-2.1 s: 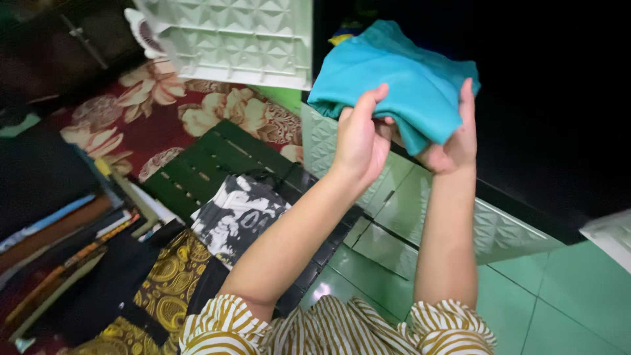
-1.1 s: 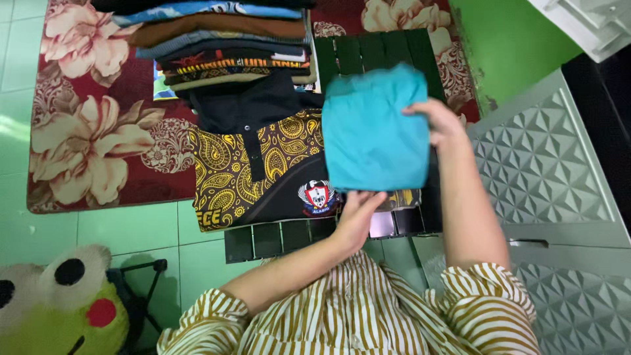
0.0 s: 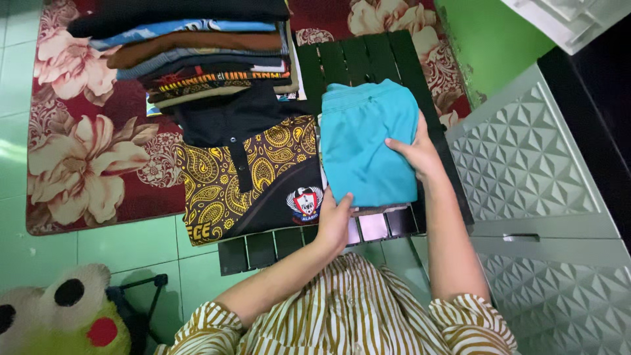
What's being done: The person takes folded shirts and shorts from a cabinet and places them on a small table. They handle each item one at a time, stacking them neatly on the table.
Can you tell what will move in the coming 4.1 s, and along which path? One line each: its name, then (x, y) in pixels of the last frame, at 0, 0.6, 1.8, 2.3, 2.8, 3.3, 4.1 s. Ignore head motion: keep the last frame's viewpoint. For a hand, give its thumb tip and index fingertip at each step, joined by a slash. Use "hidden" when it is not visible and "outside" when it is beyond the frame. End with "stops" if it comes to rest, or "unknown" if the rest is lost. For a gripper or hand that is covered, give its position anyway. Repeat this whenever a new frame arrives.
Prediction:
left hand: (351, 196)/(342, 178) (351, 197)/(346, 172) (357, 157)/(352, 124) (355, 167)/(350, 136) (361, 175)/(357, 139) (487, 166)/(519, 100) outside
right hand: (385, 143)/(411, 104) (383, 140)/(421, 99) (357, 135)/(366, 104) (355, 134)/(364, 103) (368, 161)/(373, 133) (568, 129)/(600, 109) outside

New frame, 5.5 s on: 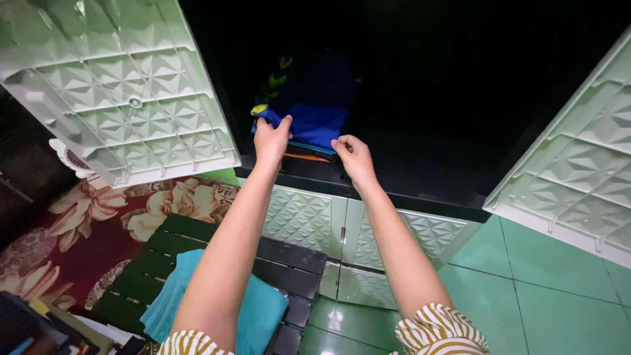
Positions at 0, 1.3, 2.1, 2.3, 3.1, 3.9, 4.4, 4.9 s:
blue shorts with yellow chevrons: (308, 101) (296, 127) (276, 165) (257, 198) (128, 332) (184, 352) (197, 346) (185, 354)
left hand: (288, 115)/(277, 116) (301, 145)/(294, 145) (271, 178)/(268, 165) (256, 215)/(248, 199) outside/(152, 354) outside outside outside
right hand: (333, 142)/(334, 147) (342, 132)/(342, 130) (336, 136)/(307, 137) (310, 148)/(291, 145) (176, 250)/(152, 254) (200, 309)/(186, 296) (200, 313)/(187, 301) (199, 318)/(187, 299)

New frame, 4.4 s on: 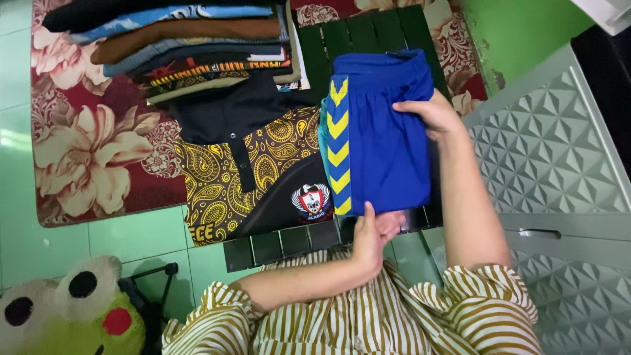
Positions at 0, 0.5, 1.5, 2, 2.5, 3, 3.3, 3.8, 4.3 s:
left hand: (368, 205)/(385, 216) (354, 174)/(350, 141) (344, 193)/(355, 147) (345, 201)/(345, 162) (368, 162)/(362, 121) (369, 170)/(356, 134) (367, 175)/(357, 137) (350, 179)/(349, 143) (350, 188)/(346, 150)
right hand: (396, 110)/(394, 87) (394, 114)/(395, 86) (396, 113)/(408, 75) (394, 121)/(400, 79) (373, 120)/(392, 85) (358, 131)/(368, 95) (364, 162)/(370, 124) (370, 215)/(351, 172) (415, 123)/(439, 102)

